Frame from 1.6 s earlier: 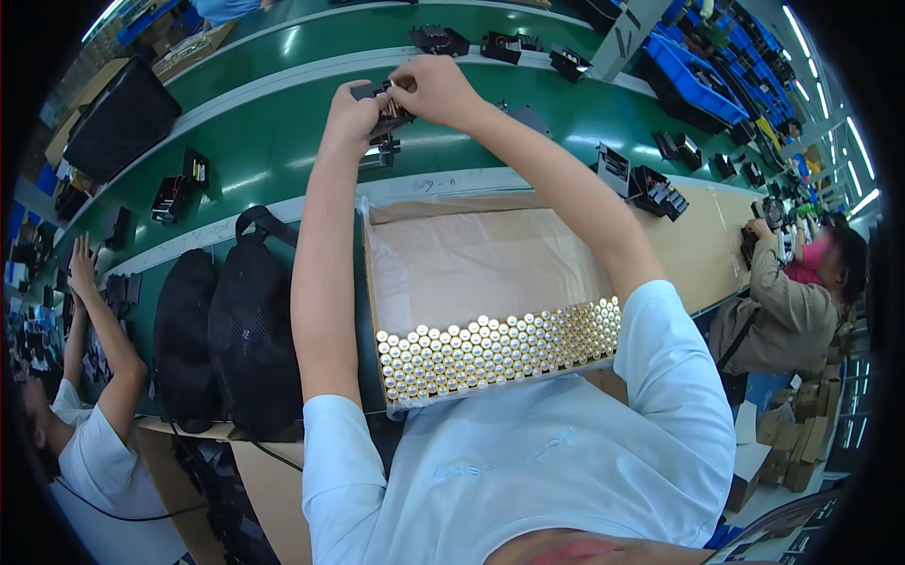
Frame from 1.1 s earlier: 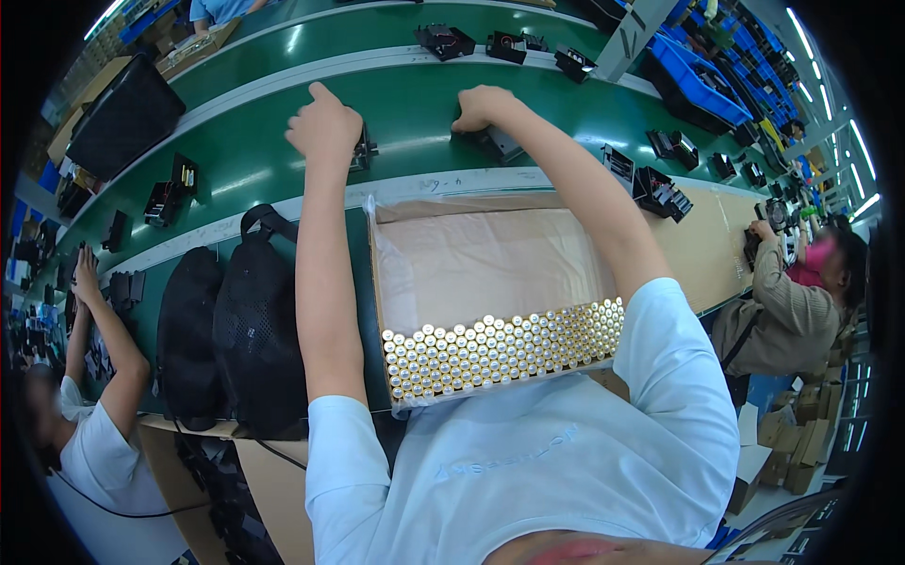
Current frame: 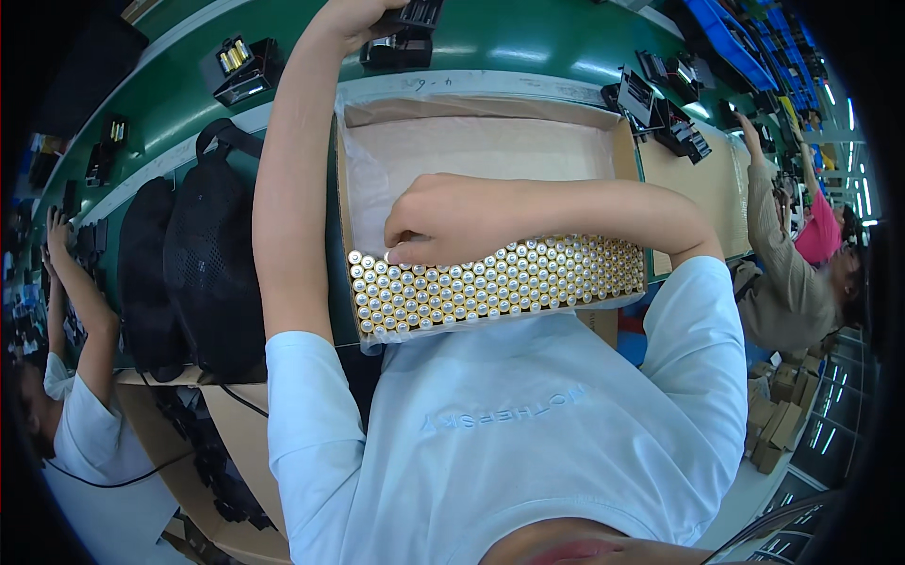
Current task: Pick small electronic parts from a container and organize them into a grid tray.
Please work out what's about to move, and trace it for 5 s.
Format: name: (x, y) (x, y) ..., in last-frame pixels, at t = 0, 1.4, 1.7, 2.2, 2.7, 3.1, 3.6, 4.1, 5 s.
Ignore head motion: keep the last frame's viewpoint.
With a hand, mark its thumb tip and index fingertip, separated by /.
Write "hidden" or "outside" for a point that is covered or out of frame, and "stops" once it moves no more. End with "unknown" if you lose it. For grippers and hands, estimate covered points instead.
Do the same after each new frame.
black plastic device with battery holder: (403, 31) (425, 25) (418, 12) (422, 4) (393, 13) outside outside (376, 15) (86, 125)
black plastic device with battery holder: (667, 71) (667, 71) (667, 71) (667, 71) (667, 71) (667, 71) (667, 71) (477, 23) (431, 29)
gold AA battery: hidden (464, 244) (460, 234) (415, 2) outside (411, 8) hidden hidden hidden
gold AA battery: hidden hidden hidden hidden (353, 258) (360, 230) (406, 11) hidden hidden
left hand: (410, 7)/outside outside outside outside (428, 8)/outside outside outside (336, 18)/outside (403, 20)/outside
right hand: (407, 250)/(407, 248) (474, 225)/(465, 220) (469, 223)/(456, 223) (443, 4)/outside (357, 240)/(362, 233) (361, 209)/(364, 213) outside (470, 41)/outside (383, 253)/(368, 251)

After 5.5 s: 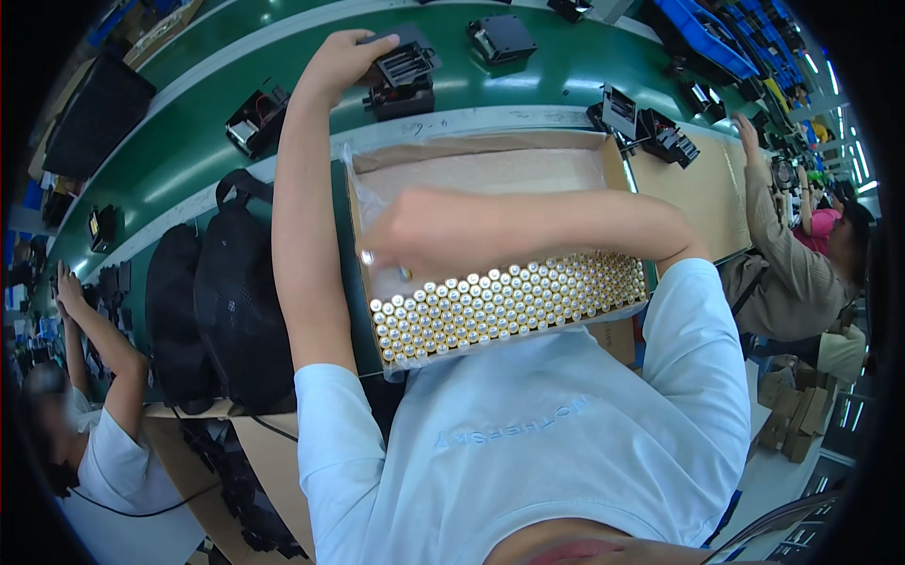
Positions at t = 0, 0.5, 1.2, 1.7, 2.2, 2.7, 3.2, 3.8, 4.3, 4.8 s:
black plastic device with battery holder: (400, 73) (391, 59) (350, 71) (346, 83) (305, 79) (265, 79) (267, 80) (113, 200) stops
black plastic device with battery holder: (502, 38) (502, 38) (502, 38) (502, 38) (502, 38) (502, 38) (332, 48) (464, 50) (481, 75) (448, 75)
black plastic device with battery holder: hidden (633, 66) (633, 66) (633, 66) (633, 66) (633, 66) (633, 66) (633, 66) (604, 66) (539, 77)
gold AA batteries: (382, 264) (394, 49) (359, 46) hidden hidden hidden hidden hidden hidden hidden
gold AA battery: hidden hidden hidden (423, 292) (336, 101) (288, 75) hidden hidden hidden hidden
left hand: (392, 48)/(386, 47) (371, 41)/(381, 36) (353, 31)/(350, 33) (359, 56)/(350, 47) (329, 53)/(312, 43) (277, 72)/(258, 68) (261, 83)/(247, 77) (364, 56)/(361, 20) (403, 64)/(401, 50) (372, 78)/(344, 67)
right hand: (385, 259)/(389, 252) (379, 32)/(400, 40) (378, 49)/(369, 36) (426, 272)/(415, 268) (342, 96)/(340, 93) (295, 48)/(301, 39) (340, 63)/(335, 48) (447, 95)/(428, 73) (552, 60)/(550, 53) (564, 104)/(553, 92)

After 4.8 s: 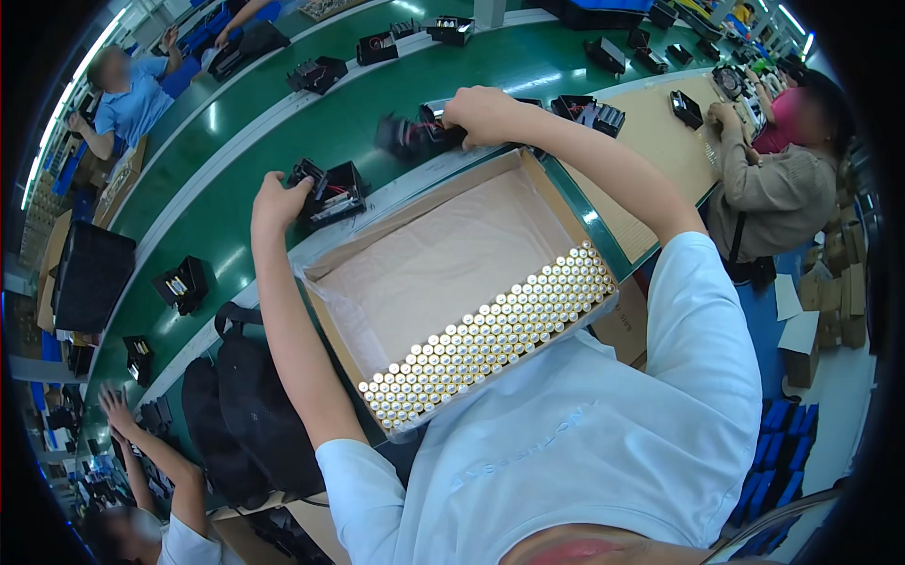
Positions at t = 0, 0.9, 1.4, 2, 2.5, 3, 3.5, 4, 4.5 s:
black plastic device with battery holder: (325, 194) (311, 204) (306, 207) (301, 204) (280, 214) (283, 217) (276, 208) (285, 197) (286, 206)
black plastic device with battery holder: (427, 130) (379, 197) stops
gold AA batteries: hidden (379, 373) (394, 370) (321, 161) (291, 169) (296, 163) (301, 158) hidden hidden
gold AA battery: hidden hidden hidden hidden hidden (365, 381) (362, 366) (311, 153) hidden
left hand: (303, 184)/(278, 181) (295, 158)/(283, 148) (296, 161)/(282, 151) (276, 111)/(258, 101) (262, 104)/(242, 97) (288, 165)/(268, 160) (290, 152)/(275, 148) (297, 156)/(280, 142) (303, 170)/(283, 150)
right hand: (474, 134)/(460, 126) (386, 360)/(385, 357) (395, 375)/(393, 369) (303, 148)/(316, 145) (299, 155)/(295, 147) (363, 360)/(367, 353) (358, 355)/(360, 351) (299, 140)/(299, 134) (308, 177)/(311, 161)

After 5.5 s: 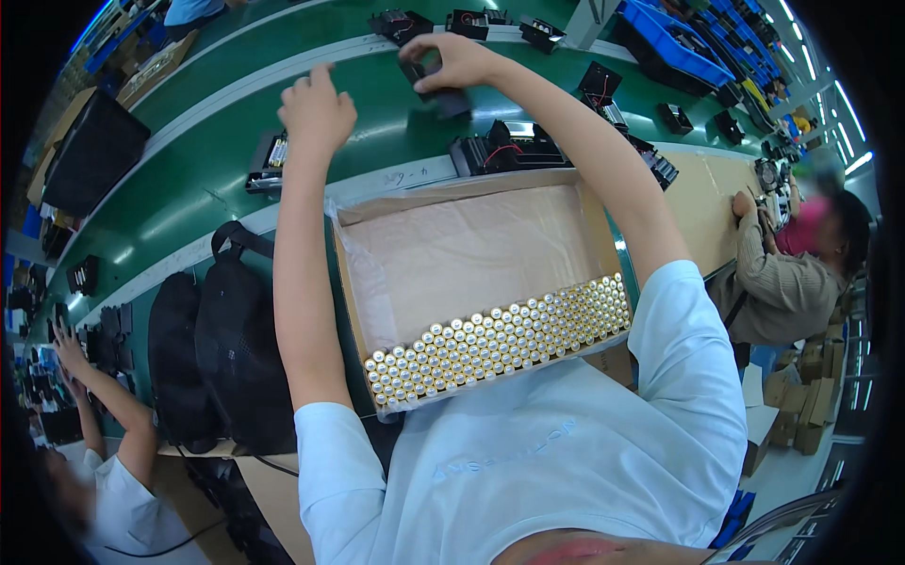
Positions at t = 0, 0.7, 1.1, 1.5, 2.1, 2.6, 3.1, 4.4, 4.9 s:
black plastic device with battery holder: (438, 85) (361, 143) (371, 155) (347, 146) (336, 129) (315, 127) (317, 114) (131, 246) (131, 246)
black plastic device with battery holder: (600, 82) (600, 82) (600, 82) (600, 82) (600, 82) (600, 82) (600, 82) (356, 114) (358, 128)
gold AA batteries: hidden hidden (438, 326) (424, 322) (367, 95) (344, 95) (335, 96) hidden hidden
left hand: (335, 96)/(318, 75) (345, 91)/(343, 83) (343, 81)/(352, 74) (332, 84)/(339, 78) (339, 76)/(336, 78) (335, 82)/(313, 81) (340, 100)/(309, 81) (342, 106)/(334, 70) (346, 96)/(324, 84)
right hand: (425, 87)/(407, 64) (446, 298)/(434, 300) (448, 334)/(442, 327) (437, 317)/(434, 311) (354, 82)/(365, 89) (341, 77)/(336, 68) (327, 78)/(327, 81) (380, 91)/(348, 77) (484, 311)/(466, 308)

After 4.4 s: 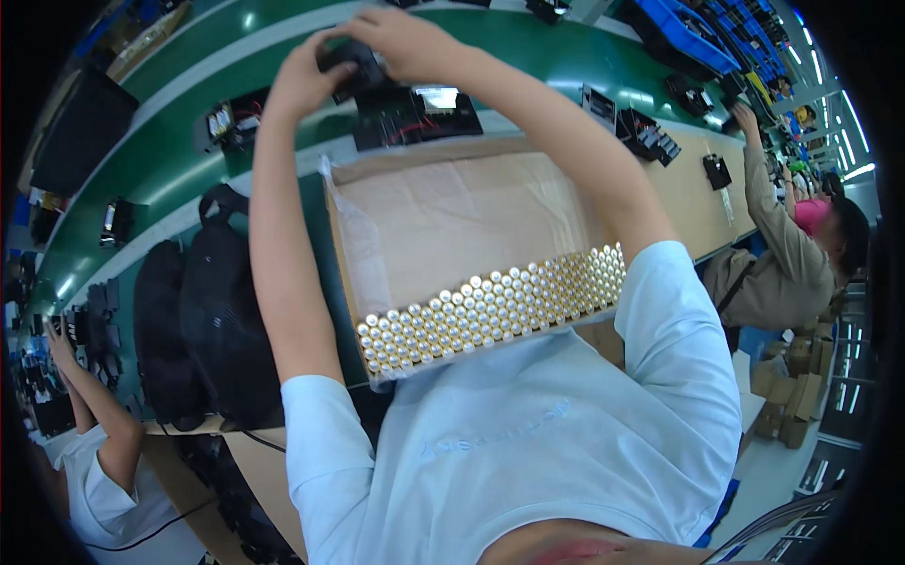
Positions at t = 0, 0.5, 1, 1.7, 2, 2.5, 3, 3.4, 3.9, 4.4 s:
black plastic device with battery holder: (356, 68) (356, 87) (347, 85) (341, 84) (358, 73) (339, 79) (342, 67) (324, 70) (332, 80) (213, 140)
gold AA batteries: hidden (465, 288) (480, 288) (456, 253) (384, 62) (308, 53) (339, 50) (318, 52) (340, 61) (213, 124)
left hand: (337, 69)/(331, 33) (342, 59)/(319, 49) (338, 58)/(313, 46) (328, 59)/(301, 47) (336, 49)/(314, 46) (328, 42)/(321, 48) (356, 48)/(330, 38) (351, 56)/(319, 35) (338, 58)/(318, 44) (314, 77)/(328, 42)
right hand: (379, 53)/(346, 38) (483, 279)/(464, 276) (495, 293)/(476, 289) (467, 251)/(465, 239) (375, 59)/(399, 68) (338, 59)/(352, 56) (349, 29)/(346, 18) (347, 44)/(347, 39) (354, 62)/(362, 46) (403, 118)/(384, 95)

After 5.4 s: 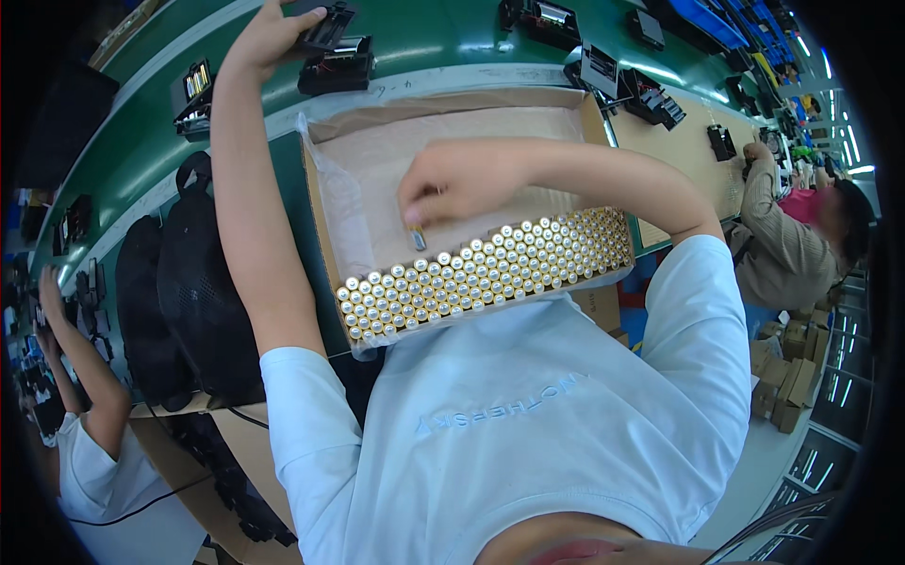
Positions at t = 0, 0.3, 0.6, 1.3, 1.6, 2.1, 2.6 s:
black plastic device with battery holder: (332, 52) (362, 33) (363, 30) (340, 30) (331, 31) (319, 34) (318, 33)
gold AA battery: (417, 236) outside (363, 9) hidden hidden hidden hidden
gold AA batteries: hidden hidden hidden hidden (481, 245) (490, 241) (474, 207)
left hand: (323, 9)/(321, 7) outside outside unknown
right hand: (419, 211)/(421, 218) outside/(385, 11) outside/(381, 1) (362, 53)/(372, 63) (488, 231)/(469, 228) (500, 254)/(472, 247) (473, 199)/(448, 189)

